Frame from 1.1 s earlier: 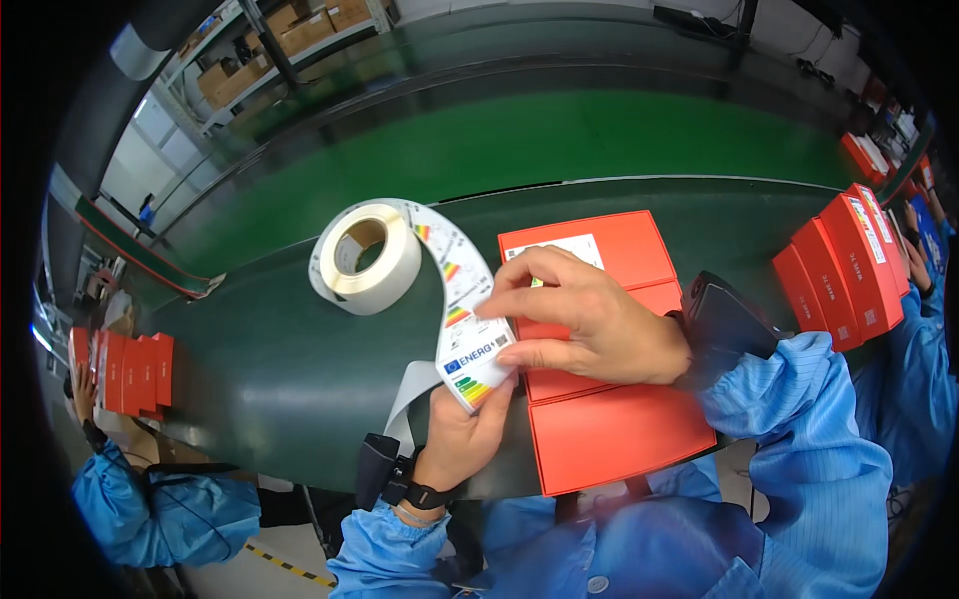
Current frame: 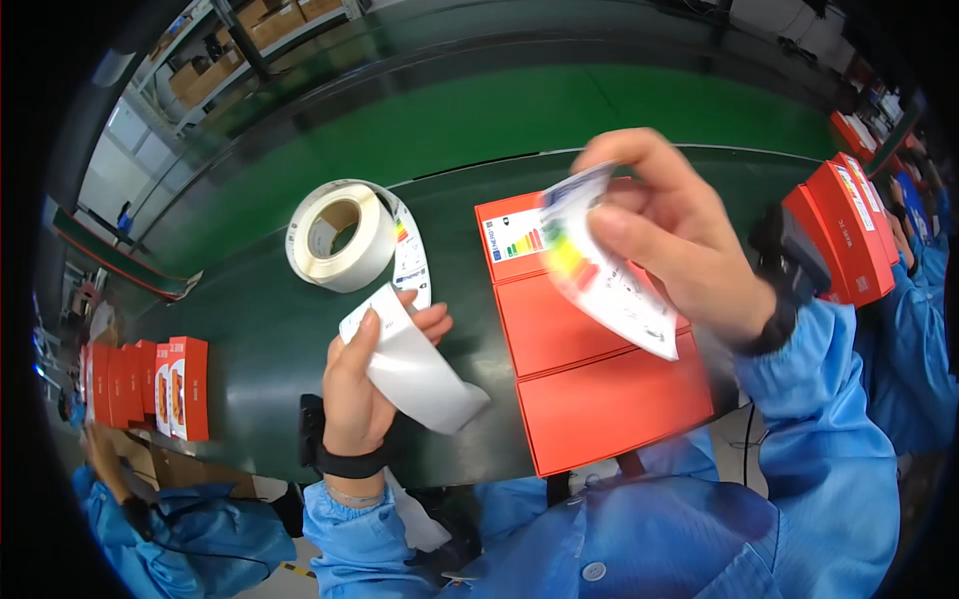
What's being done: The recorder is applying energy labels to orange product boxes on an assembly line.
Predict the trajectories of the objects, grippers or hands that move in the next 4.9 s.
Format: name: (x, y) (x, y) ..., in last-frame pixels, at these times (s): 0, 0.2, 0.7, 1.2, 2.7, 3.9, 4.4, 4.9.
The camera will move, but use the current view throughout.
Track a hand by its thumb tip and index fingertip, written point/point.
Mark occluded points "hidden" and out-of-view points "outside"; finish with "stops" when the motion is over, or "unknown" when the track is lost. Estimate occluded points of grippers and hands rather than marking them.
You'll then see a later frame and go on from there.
label backing strip: (393, 326) (439, 357) (465, 369) (468, 366) (409, 373) (434, 375) (433, 343) (419, 308)
energy label sticker: (599, 270) (583, 316) (565, 328) (566, 329) (563, 310) stops
energy label sticker: (411, 267) (433, 323) (459, 337) (462, 333) (434, 356) (443, 367) (450, 375) (536, 352)
left hand: (366, 312)/(411, 293) (443, 359)/(478, 351) (483, 386)/(504, 374) (484, 384)/(505, 370) (452, 390)/(452, 366) (451, 361)/(448, 310) (413, 302)/(450, 280) (414, 289)/(444, 278)
right hand: (610, 214)/(573, 167) (564, 293)/(503, 245) (543, 306)/(477, 260) (545, 304)/(477, 259) (464, 369)/(446, 293) (432, 339)/(425, 325) (465, 328)/(448, 312) (534, 356)/(532, 327)

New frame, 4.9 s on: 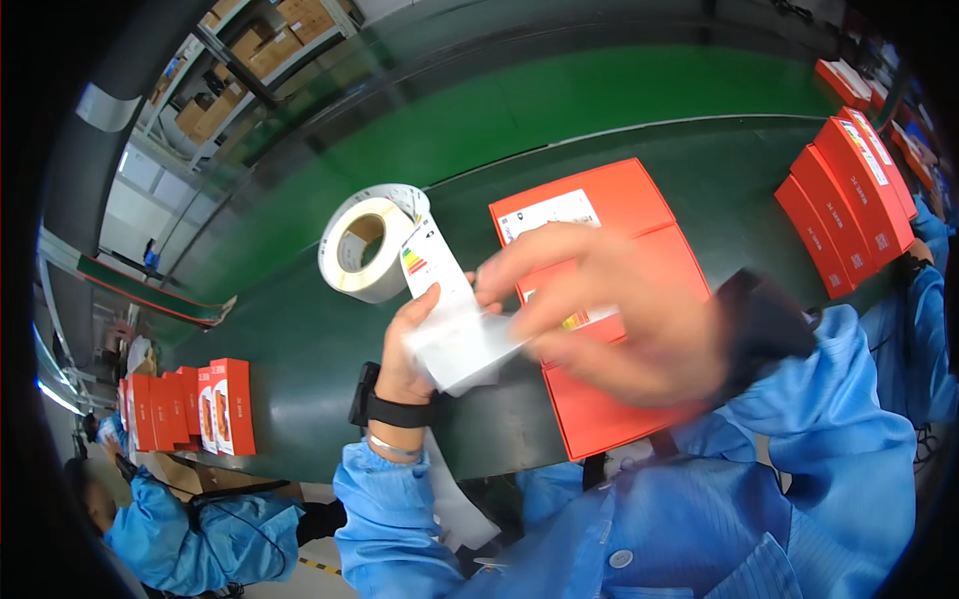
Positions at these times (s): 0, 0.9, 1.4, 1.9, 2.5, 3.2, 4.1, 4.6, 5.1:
white roll of energy labels: (367, 249) (367, 249) (367, 249) (367, 249) (367, 249) (367, 249) (367, 251) (299, 252) (304, 254)
label backing strip: (445, 307) (427, 346) (428, 347) (428, 344) (422, 340) (458, 401) (411, 356) (427, 374) (428, 397)
energy label sticker: (509, 332) (604, 406) (601, 405) (603, 404) (590, 398) stops
left hand: (438, 290)/(467, 276) (420, 312)/(437, 301) (420, 313)/(438, 302) (419, 312)/(437, 304) (415, 309)/(433, 301) (490, 495)/(503, 475) (441, 407)/(408, 377) (392, 456)/(393, 433) (396, 473)/(396, 451)
right hand: (541, 340)/(533, 313) (608, 381)/(515, 362) (594, 387)/(514, 356) (594, 383)/(514, 351) (584, 383)/(536, 340) (595, 234)/(552, 215) (372, 294)/(347, 265) (378, 233)/(318, 245) (284, 260)/(294, 208)

